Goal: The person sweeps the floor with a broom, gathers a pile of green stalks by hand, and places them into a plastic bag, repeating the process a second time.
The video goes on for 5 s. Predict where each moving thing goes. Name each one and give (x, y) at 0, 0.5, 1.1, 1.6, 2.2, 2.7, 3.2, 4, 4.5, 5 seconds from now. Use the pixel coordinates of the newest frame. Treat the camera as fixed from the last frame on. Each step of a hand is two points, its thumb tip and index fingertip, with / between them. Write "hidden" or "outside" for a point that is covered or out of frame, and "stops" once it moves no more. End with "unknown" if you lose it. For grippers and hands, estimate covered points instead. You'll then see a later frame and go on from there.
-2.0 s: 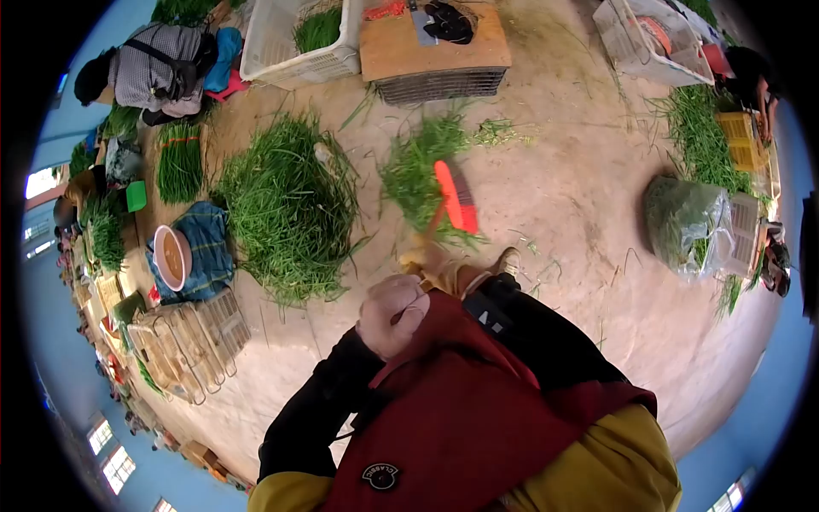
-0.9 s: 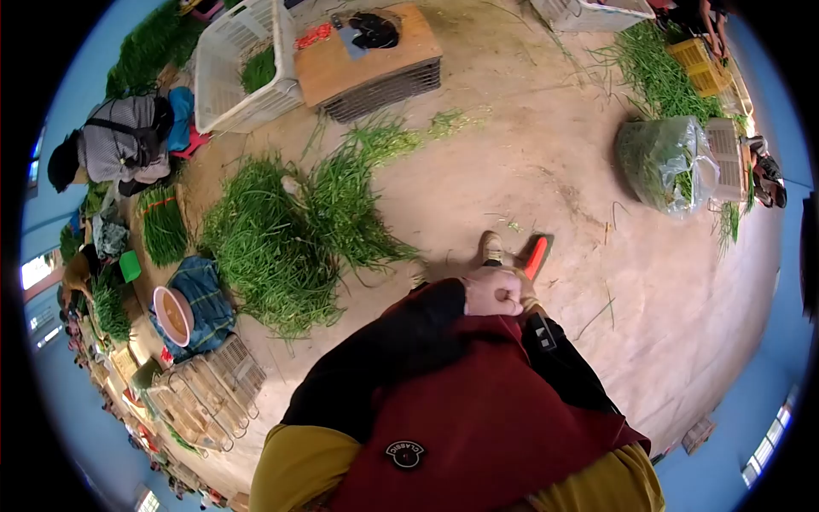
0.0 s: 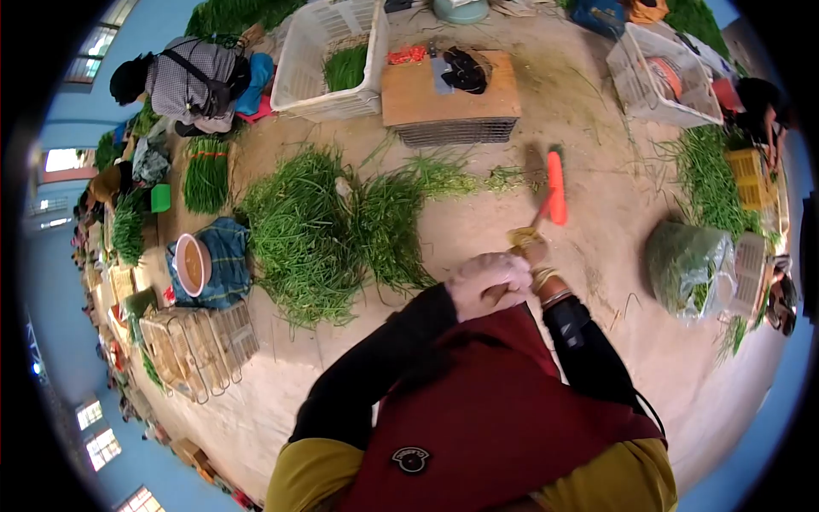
red broom with wooden handle: (550, 198) (468, 163) (448, 195) (685, 221) (685, 225) (628, 233) (414, 450) (331, 458) (257, 450) (174, 400)
clear plastic bag of greens: (690, 270) (690, 270) (690, 270) (690, 270) (691, 263) (679, 259) (618, 249) (466, 217) stops
left hand: (523, 296)/(516, 286) (431, 233)/(425, 228) (345, 245)/(347, 256) (713, 210)/(707, 221) (696, 207)/(701, 209) (626, 261)/(623, 270) (418, 405)/(412, 419) (317, 453)/(319, 462) (256, 453)/(259, 461) (168, 460)/(182, 461)
right hand: (514, 233)/(511, 230) (427, 215)/(431, 219) (446, 215)/(437, 223) (690, 262)/(684, 264) (697, 267)/(698, 264) (686, 278)/(687, 278) (611, 260)/(611, 254) (454, 357)/(459, 350) (347, 382)/(353, 377) (268, 367)/(271, 353)

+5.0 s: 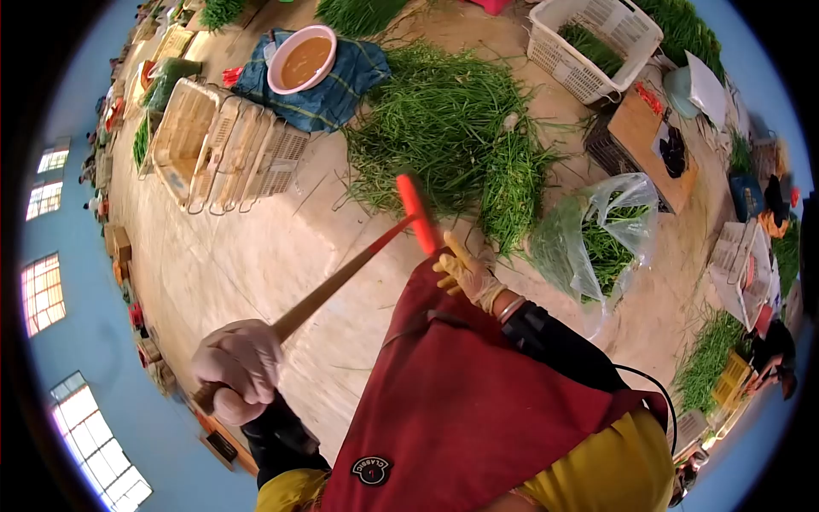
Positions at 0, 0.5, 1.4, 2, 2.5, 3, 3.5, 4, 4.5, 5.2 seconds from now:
red broom with wooden handle: (377, 246) (514, 237) (500, 310) (497, 335) stops
large bunch of green stalks: (433, 132) (433, 132) (433, 132) (433, 132) (433, 132) (433, 132) (417, 143) (441, 119) (485, 85) (694, 160)
left hand: (231, 403)/(247, 394) (435, 245)/(435, 237) (357, 221)/(381, 195) (389, 171)/(389, 163) (328, 105)/(328, 99) (388, 168)/(398, 185) (395, 142)/(406, 147) (403, 125)/(419, 131) (439, 64)/(453, 77) (658, 126)/(664, 140)
right hand: (445, 258)/(444, 240) (477, 220)/(474, 221) (463, 329)/(458, 323) (531, 260)/(535, 253) (530, 75)/(532, 62) (438, 81)/(438, 60) (425, 103)/(442, 110) (472, 108)/(471, 120) (517, 106)/(513, 106) (694, 247)/(693, 238)

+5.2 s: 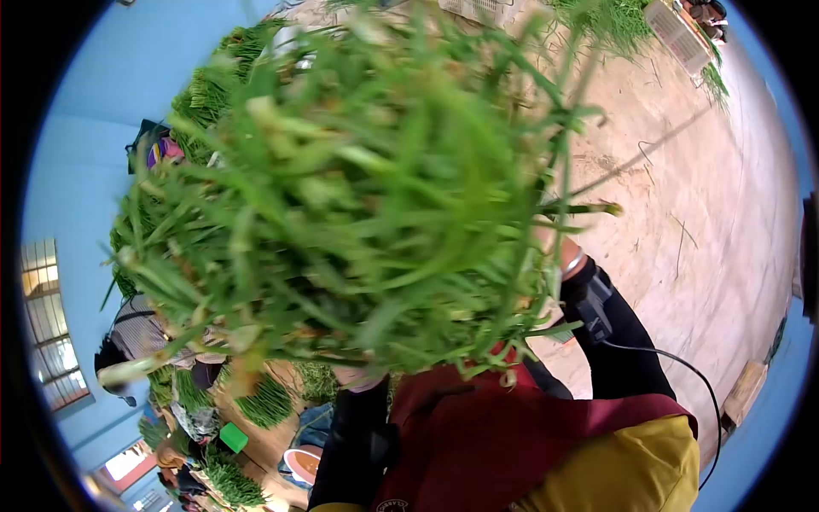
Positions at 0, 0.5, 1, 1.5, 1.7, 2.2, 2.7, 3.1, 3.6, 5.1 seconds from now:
clear plastic bag of greens: (496, 228) (496, 228) (469, 192) (467, 189) (465, 180) (482, 192) (481, 215) (472, 221) stops
large bunch of green stalks: (358, 198) (545, 249) (520, 258) (511, 257) (504, 242) (516, 224) (495, 237) stops
left hand: (329, 336)/(345, 305) (529, 280)/(521, 269) (463, 238)/(457, 238) (446, 217)/(441, 220) (454, 192)/(457, 186) (491, 218)/(496, 211) (482, 196)/(480, 198) (443, 202)/(446, 203) (412, 166)/(410, 168) (346, 399)/(335, 397)
right hand: (494, 244)/(478, 222) (567, 280)/(572, 269) (539, 299)/(539, 294) (542, 283)/(537, 281) (534, 260)/(528, 262) (456, 202)/(452, 195) (539, 238)/(550, 225) (528, 293)/(524, 292) (594, 253)/(587, 250) (429, 342)/(438, 337)

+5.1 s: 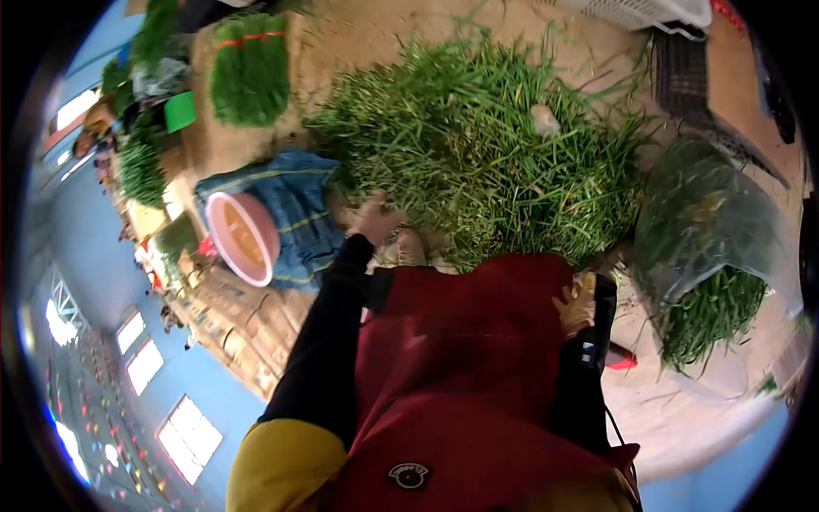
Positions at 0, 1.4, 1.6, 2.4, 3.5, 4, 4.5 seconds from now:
clear plastic bag of greens: (706, 250) (706, 250) (706, 250) (706, 250) (726, 220) (744, 273) (719, 265)
bunch of green stalks: (493, 160) (517, 191) (546, 223) (722, 484) (700, 303) hidden hidden
left hand: (401, 215)/(382, 188) (470, 220)/(479, 212) (470, 272)/(481, 259) (692, 444)/(688, 419) (766, 272)/(774, 263) (784, 354)/(782, 350) (767, 334)/(764, 330)
right hand: (589, 281)/(586, 274) (529, 221)/(526, 218) (541, 259)/(537, 255) (688, 435)/(690, 418) (659, 332)/(657, 319) (760, 328)/(756, 308) (760, 295)/(750, 278)

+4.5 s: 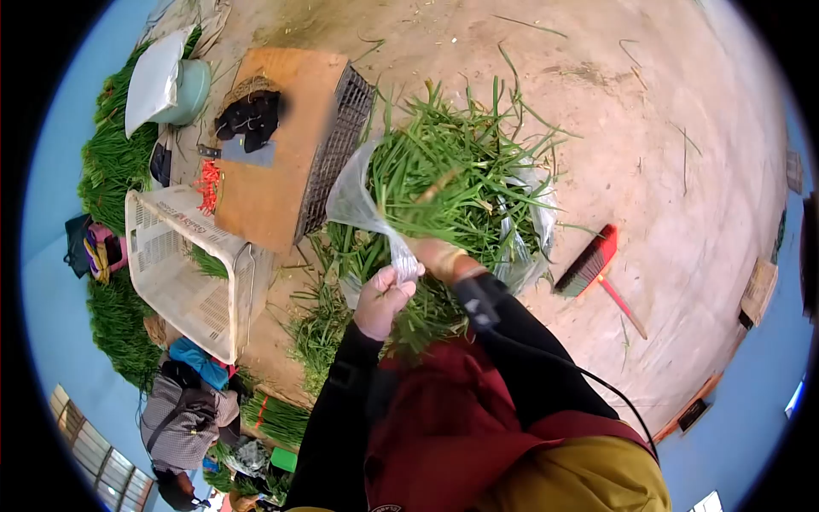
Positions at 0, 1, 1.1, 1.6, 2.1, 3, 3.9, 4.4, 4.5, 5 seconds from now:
clear plastic bag of greens: (442, 211) (439, 231) (442, 237) (456, 227) (459, 228) (451, 202) stops
bunch of green stalks: (448, 179) (503, 311) (503, 311) (503, 311) (499, 246) (494, 194) stops
left hand: (412, 283)/(422, 269) (342, 316)/(350, 299) (337, 318)/(346, 296) (351, 319)/(357, 299) (387, 333)/(395, 311) (386, 417)/(343, 382) outside/(457, 497) outside/(435, 506) outside/(429, 505) outside/(411, 507)
right hand: (398, 255)/(403, 241) (572, 355)/(569, 345) (584, 344)/(583, 333) (605, 322)/(606, 311) (479, 317)/(453, 318) (443, 315)/(434, 302) (526, 401)/(530, 396) (480, 403)/(486, 395) (493, 385)/(498, 376) (467, 391)/(474, 386)

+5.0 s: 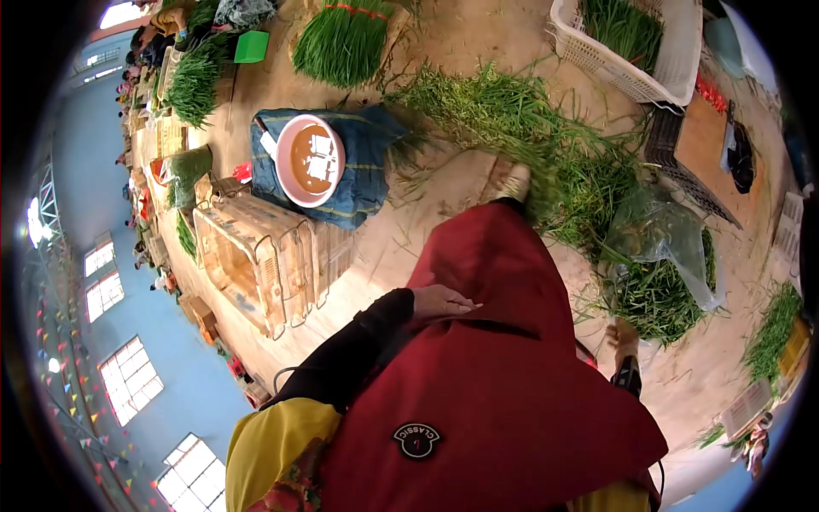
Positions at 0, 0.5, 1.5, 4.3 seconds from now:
bunch of green stalks and trimmings: (550, 154) (550, 154) (554, 157) (551, 182)
left hand: (466, 310)/(474, 304) (435, 177)/(445, 173) (509, 97)/(500, 83) (552, 178)/(556, 177)
right hand: (617, 320)/(613, 322) (576, 312)/(580, 309) (603, 209)/(607, 222) (556, 186)/(552, 182)

